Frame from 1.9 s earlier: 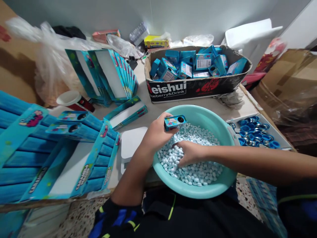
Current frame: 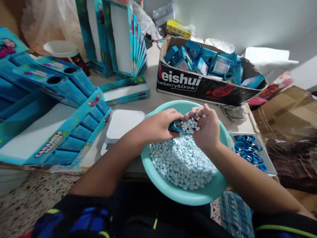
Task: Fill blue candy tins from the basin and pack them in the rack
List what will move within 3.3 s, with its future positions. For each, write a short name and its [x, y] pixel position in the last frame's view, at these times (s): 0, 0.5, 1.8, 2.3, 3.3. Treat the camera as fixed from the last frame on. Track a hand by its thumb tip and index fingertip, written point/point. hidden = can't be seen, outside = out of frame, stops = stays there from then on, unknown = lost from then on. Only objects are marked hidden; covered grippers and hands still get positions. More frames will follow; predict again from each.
blue candy tin: [176, 127] [175, 122] [179, 123] [181, 114] [176, 110]
left hand: [179, 136]/[186, 123] [181, 132]/[176, 114] [184, 131]/[184, 122] [183, 120]/[180, 113] [178, 111]/[167, 107]
right hand: [206, 103]/[199, 117] [194, 105]/[186, 120] [193, 102]/[190, 115] [209, 99]/[203, 92] [157, 157]/[155, 133]

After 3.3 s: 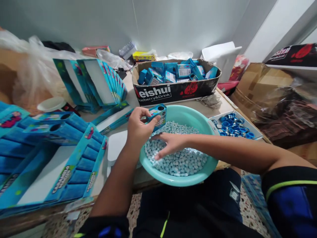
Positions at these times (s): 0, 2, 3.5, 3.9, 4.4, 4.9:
blue candy tin: [157, 116] [161, 127] [160, 128] [161, 127] [159, 119] [155, 118]
left hand: [158, 117]/[149, 117] [164, 131]/[163, 117] [164, 130]/[161, 115] [164, 130]/[161, 115] [162, 124]/[158, 109] [158, 120]/[151, 108]
right hand: [155, 160]/[150, 142] [159, 130]/[151, 120] [164, 124]/[163, 124] [169, 122]/[167, 126] [170, 114]/[167, 116] [164, 147]/[167, 139]

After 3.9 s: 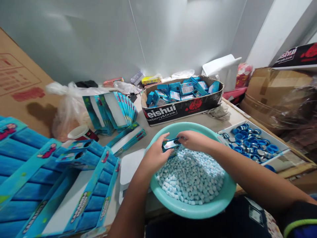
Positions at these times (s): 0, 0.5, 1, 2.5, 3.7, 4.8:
blue candy tin: [171, 145] [168, 138] [164, 137] [166, 142] [170, 147] [171, 146]
left hand: [173, 149]/[170, 133] [170, 143]/[166, 129] [167, 139]/[160, 128] [169, 144]/[163, 130] [175, 150]/[175, 139] [173, 148]/[175, 144]
right hand: [179, 140]/[177, 143] [178, 132]/[176, 134] [175, 167]/[178, 157] [171, 153]/[171, 149] [174, 130]/[172, 136] [177, 138]/[176, 140]

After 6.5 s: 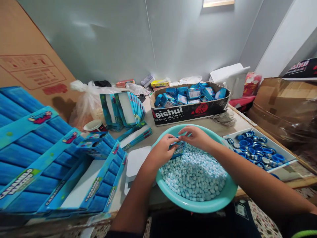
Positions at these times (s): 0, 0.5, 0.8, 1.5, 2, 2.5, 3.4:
blue candy tin: [177, 148] [177, 144] [161, 144] [136, 158] [139, 158] [139, 158] [146, 157]
left hand: [178, 146]/[182, 142] [180, 150]/[176, 129] [164, 149]/[154, 134] [135, 162]/[121, 154] [124, 196]/[116, 196] [129, 196]/[123, 195] [144, 166]/[158, 154]
right hand: [180, 136]/[178, 136] [179, 139]/[176, 138] [162, 139]/[160, 136] [171, 172]/[168, 165] [182, 181]/[178, 180] [196, 197]/[178, 182] [168, 157]/[170, 159]

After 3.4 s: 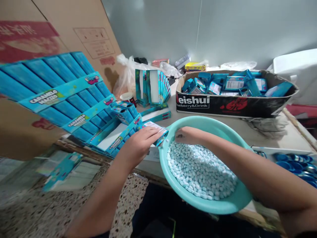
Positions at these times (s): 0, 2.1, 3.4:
blue candy tin: [156, 133] [149, 131] [149, 132]
left hand: [152, 139]/[166, 134] [150, 143]/[147, 135] [147, 140]/[146, 134]

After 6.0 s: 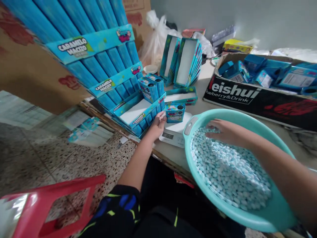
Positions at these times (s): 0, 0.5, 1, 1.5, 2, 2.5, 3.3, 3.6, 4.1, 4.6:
blue candy tin: [175, 113] [175, 113] [190, 117] [192, 124] [172, 112] [178, 114] [178, 114] [177, 112] [178, 115] [176, 100]
left hand: [164, 117]/[164, 112] [163, 115]/[160, 108] [180, 116]/[189, 106] [181, 121]/[200, 121] [176, 116]/[173, 108] [162, 105]/[168, 100] [166, 107]/[170, 103] [181, 119]/[175, 109] [163, 111]/[170, 104] [185, 106]/[175, 94]
right hand: [203, 135]/[203, 132] [196, 160]/[191, 141] [197, 144]/[198, 143] [200, 140]/[201, 139] [202, 151]/[198, 140] [208, 146]/[206, 143] [209, 136]/[208, 136] [206, 135]/[206, 136] [205, 156]/[204, 145] [204, 156]/[202, 148]

